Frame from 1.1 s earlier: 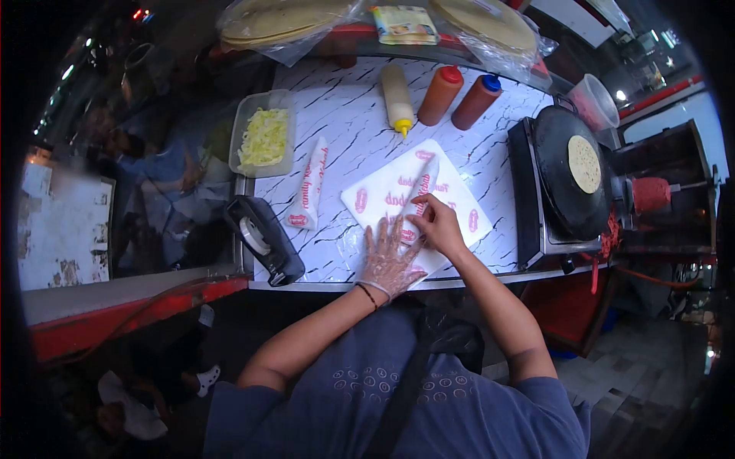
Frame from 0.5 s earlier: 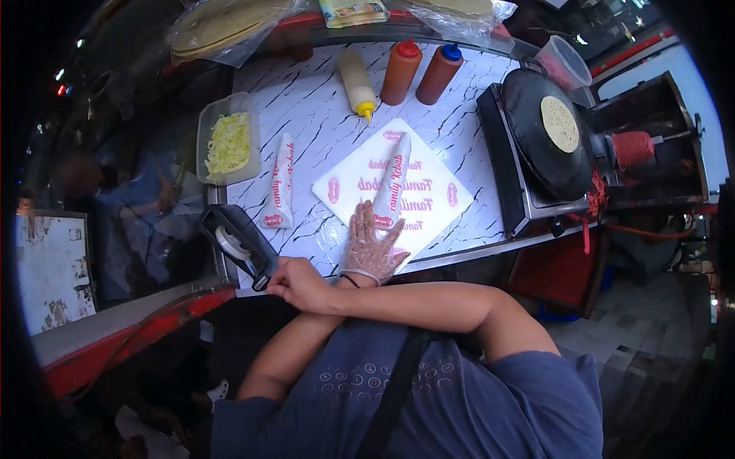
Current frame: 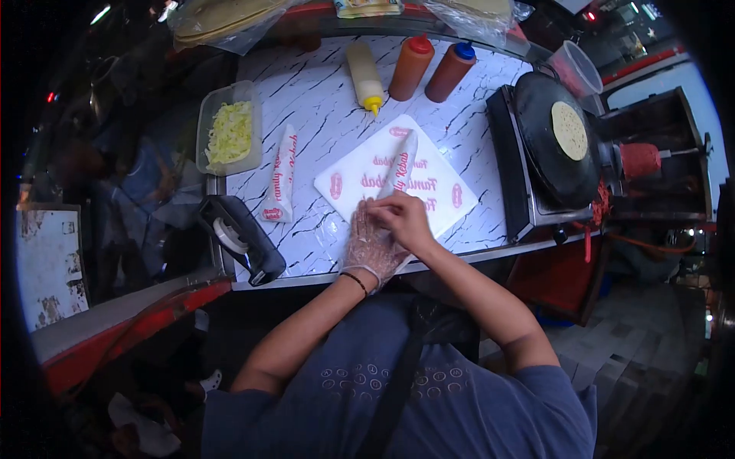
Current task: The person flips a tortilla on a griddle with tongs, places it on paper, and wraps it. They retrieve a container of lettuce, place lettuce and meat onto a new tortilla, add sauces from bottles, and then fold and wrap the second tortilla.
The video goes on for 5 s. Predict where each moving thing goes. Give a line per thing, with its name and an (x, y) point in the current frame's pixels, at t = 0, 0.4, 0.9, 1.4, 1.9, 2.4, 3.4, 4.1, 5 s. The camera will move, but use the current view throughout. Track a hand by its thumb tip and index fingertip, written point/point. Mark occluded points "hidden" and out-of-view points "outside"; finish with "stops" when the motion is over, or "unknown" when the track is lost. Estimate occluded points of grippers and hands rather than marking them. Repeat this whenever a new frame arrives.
kebab roll wrapped in printed white paper: (399, 178) (398, 178) (400, 180) (401, 172) (393, 174) (296, 168) (288, 170) stops
left hand: (410, 242)/(395, 202) (408, 247)/(400, 211) (407, 246)/(401, 214) (393, 203)/(380, 187) (404, 185)/(390, 149) (347, 153)/(330, 130) (406, 180)/(395, 159) stops
right hand: (375, 208)/(373, 202) (390, 195)/(399, 181) (391, 207)/(405, 196) (397, 216)/(398, 211) (604, 195)/(610, 188) (617, 188)/(621, 176) (618, 189)/(620, 181) stops

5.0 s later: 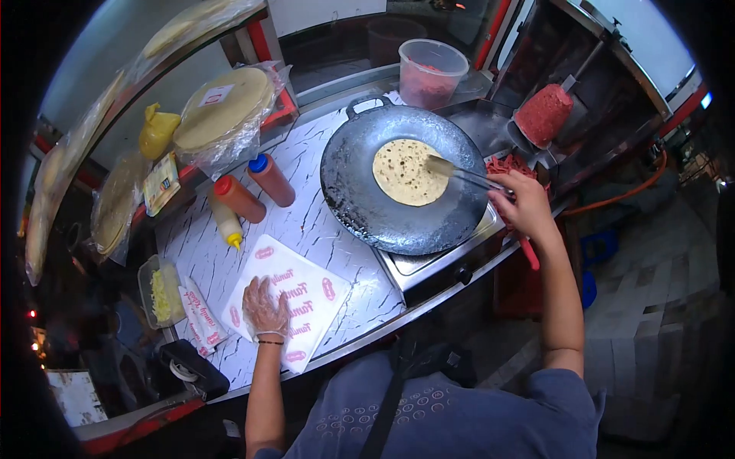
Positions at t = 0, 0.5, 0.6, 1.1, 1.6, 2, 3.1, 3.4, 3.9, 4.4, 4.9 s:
small toasted tortilla: (410, 172) (405, 169) (400, 170) (396, 173) (307, 206) (286, 302) (280, 308) stops
metal tongs: (465, 176) (458, 186) (440, 196) (454, 221) (344, 228) (389, 306) (516, 268) (440, 289) (322, 305) (311, 316) (310, 312)
handful of shredded lettuce: hidden hidden hidden hidden hidden hidden hidden (140, 297) (278, 304) (270, 311) (275, 307)
left hand: (283, 292)/(266, 277) (283, 296)/(267, 279) (283, 297)/(268, 279) (283, 299)/(270, 281) (276, 299)/(268, 281) (261, 303)/(257, 293) (144, 300)/(143, 288) (138, 298)/(136, 288) (278, 311)/(277, 299) (263, 313)/(265, 297) (273, 316)/(267, 297)
right hand: (491, 192)/(492, 174) (477, 206)/(484, 190) (460, 220)/(468, 202) (482, 248)/(485, 222) (373, 248)/(366, 225) (414, 307)/(414, 295) (482, 280)/(486, 282) (406, 310)/(411, 306) (345, 332)/(346, 314) (336, 329)/(333, 311) (339, 318)/(331, 302)

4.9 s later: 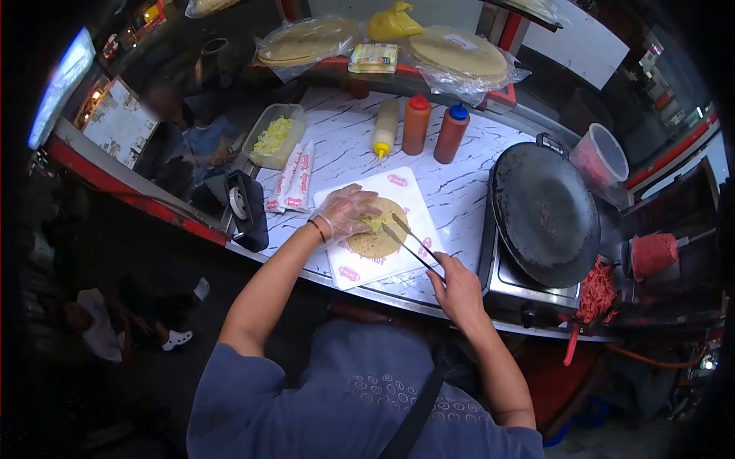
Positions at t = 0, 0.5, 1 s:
left hand: (366, 227)/(374, 210) (356, 217)/(360, 206) (370, 228)/(368, 222)

